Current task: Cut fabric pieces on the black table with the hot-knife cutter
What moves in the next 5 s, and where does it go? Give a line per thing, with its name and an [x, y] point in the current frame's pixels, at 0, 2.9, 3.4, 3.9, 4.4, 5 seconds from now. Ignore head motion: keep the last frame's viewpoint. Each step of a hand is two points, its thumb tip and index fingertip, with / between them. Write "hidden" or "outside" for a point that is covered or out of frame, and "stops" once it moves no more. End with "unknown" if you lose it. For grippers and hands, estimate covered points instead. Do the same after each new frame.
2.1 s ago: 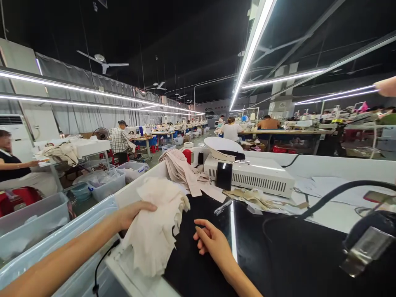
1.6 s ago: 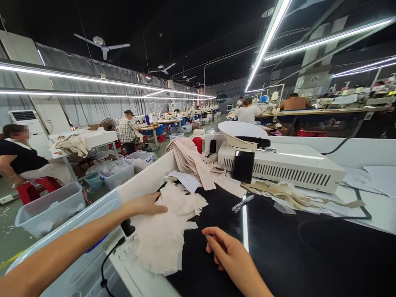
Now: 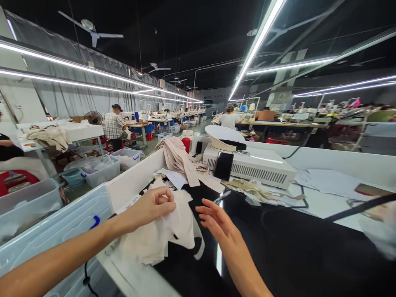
single cream fabric piece: [183, 219] hidden hidden [200, 268] [201, 272] [222, 260]
right hand: [203, 213]/[198, 202] [213, 184]/[216, 180] [194, 199]/[192, 201] [188, 275]/[191, 280] outside [246, 243]/[225, 225]

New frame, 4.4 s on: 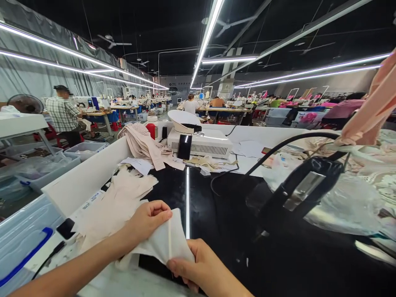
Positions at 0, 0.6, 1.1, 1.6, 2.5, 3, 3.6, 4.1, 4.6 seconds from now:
single cream fabric piece: [167, 239] [185, 222] [187, 226] [188, 227] [186, 224] [184, 223] stops
black hot-knife cutter: [300, 190] [300, 190] [300, 190] [288, 201] [229, 207] [226, 205] [223, 204] [220, 203] [219, 202]
left hand: [177, 214]/[169, 220] [193, 249]/[185, 238] [185, 247]/[185, 242] [192, 259]/[192, 255] [201, 255]/[196, 265] [204, 258]/[202, 260] [200, 246]/[200, 250] [194, 248]/[201, 260] [192, 248]/[200, 261]
right hand: [164, 263]/[174, 272] [202, 204]/[187, 195] [219, 234]/[193, 223] [280, 212]/[276, 187] [235, 226]/[239, 196] [227, 216]/[237, 194] [229, 216]/[236, 196] [227, 216]/[237, 196] [230, 218]/[238, 196]

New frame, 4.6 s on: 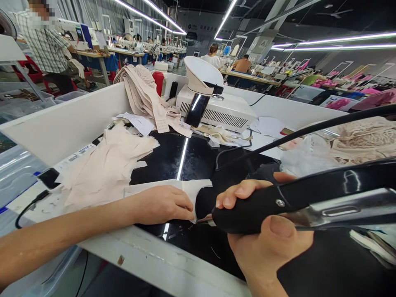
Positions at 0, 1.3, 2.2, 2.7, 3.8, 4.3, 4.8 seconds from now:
single cream fabric piece: [182, 186] [183, 187] [183, 187] [181, 213] [169, 235] stops
black hot-knife cutter: [312, 198] [318, 193] [320, 194] [381, 187] [381, 189] [374, 190] [375, 195]
left hand: [187, 211]/[192, 221] [186, 212]/[193, 223] [184, 207]/[195, 217] [169, 226]/[186, 241] [202, 222]/[206, 216] [202, 221]/[205, 215] [200, 220]/[202, 217]
right hand: [274, 208]/[277, 177] [263, 194]/[272, 174] [254, 191]/[268, 174] [287, 176]/[305, 172] [269, 181]/[290, 181] [266, 181]/[290, 182] [264, 186]/[287, 187]

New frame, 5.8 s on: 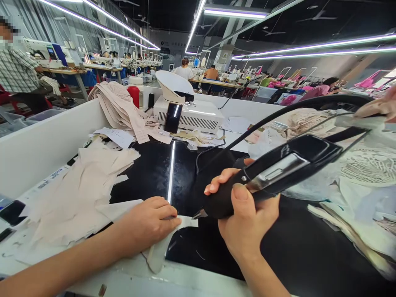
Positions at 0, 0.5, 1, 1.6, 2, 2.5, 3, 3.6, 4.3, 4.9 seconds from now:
single cream fabric piece: [163, 240] [164, 240] [164, 241] [164, 241] [164, 240] [165, 240] [172, 226] [170, 226] [156, 208] [155, 207]
black hot-knife cutter: [275, 172] [262, 172] [278, 175] [268, 174] [270, 183] [281, 186] [289, 198] [295, 212] [282, 194] [258, 180]
left hand: [175, 222]/[179, 224] [175, 223]/[180, 224] [174, 223]/[179, 224] [175, 223]/[180, 224] [175, 222]/[180, 224] [175, 222]/[180, 224] [151, 222]/[172, 221] [155, 224]/[168, 227] [178, 277]/[182, 231] [180, 281]/[183, 233]
right hand: [231, 177]/[243, 165] [217, 175]/[236, 164] [232, 177]/[245, 168] [224, 177]/[237, 172] [223, 189]/[236, 172] [230, 187]/[245, 172] [232, 201]/[251, 184] [230, 212]/[254, 193] [234, 194]/[252, 178] [213, 181]/[229, 171]

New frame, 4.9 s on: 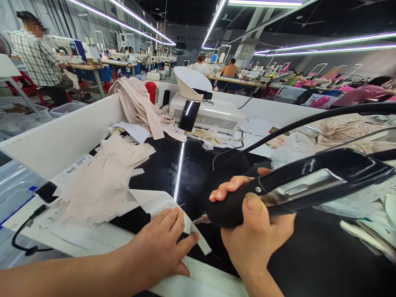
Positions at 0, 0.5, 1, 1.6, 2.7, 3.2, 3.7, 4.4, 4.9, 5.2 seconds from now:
single cream fabric piece: [167, 203] [167, 203] [166, 201] [168, 203] [179, 209] [172, 208] [173, 204] [176, 206] [179, 206] [179, 209]
black hot-knife cutter: [297, 186] [277, 173] [273, 176] [266, 169] [297, 202] [295, 204] [293, 204] [291, 195] [284, 187] [279, 186]
left hand: [189, 277]/[195, 232] [189, 275]/[194, 233] [187, 262]/[188, 226] [187, 271]/[189, 233] [164, 215]/[169, 214] [191, 246]/[190, 250] [185, 236]/[191, 234] [180, 239]/[191, 239] [183, 246]/[194, 242] [185, 251]/[195, 247]
right hand: [241, 183]/[258, 174] [228, 175]/[246, 165] [222, 179]/[242, 169] [219, 172]/[238, 163] [250, 202]/[260, 182] [251, 203]/[260, 183] [253, 204]/[261, 184] [250, 195]/[262, 175] [240, 185]/[257, 172] [235, 185]/[253, 171]

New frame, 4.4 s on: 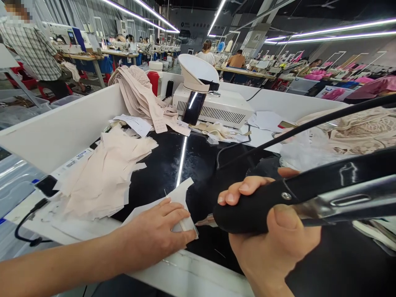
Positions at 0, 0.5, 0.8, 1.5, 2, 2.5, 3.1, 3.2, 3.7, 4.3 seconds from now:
single cream fabric piece: [179, 200] [182, 201] [182, 204] [186, 219] [187, 220] [188, 220] [190, 243] [181, 247] [179, 241] [177, 241]
black hot-knife cutter: [316, 194] [307, 185] [302, 184] [303, 206] [302, 202] [297, 193] [302, 195] stops
left hand: [183, 233]/[194, 234] [186, 241]/[197, 237] [187, 245]/[198, 241] [191, 242]/[191, 230] [185, 242]/[191, 232] [185, 246]/[194, 232] [187, 245]/[191, 230] [177, 218]/[190, 219] [162, 200]/[184, 211] [165, 208]/[185, 221]
right hand: [265, 193]/[278, 171] [254, 182]/[273, 168] [248, 182]/[268, 166] [261, 200]/[275, 176] [257, 196]/[275, 175] [245, 186]/[266, 171] [252, 193]/[268, 173] [252, 193]/[270, 173] [251, 193]/[266, 175] [249, 194]/[269, 174]

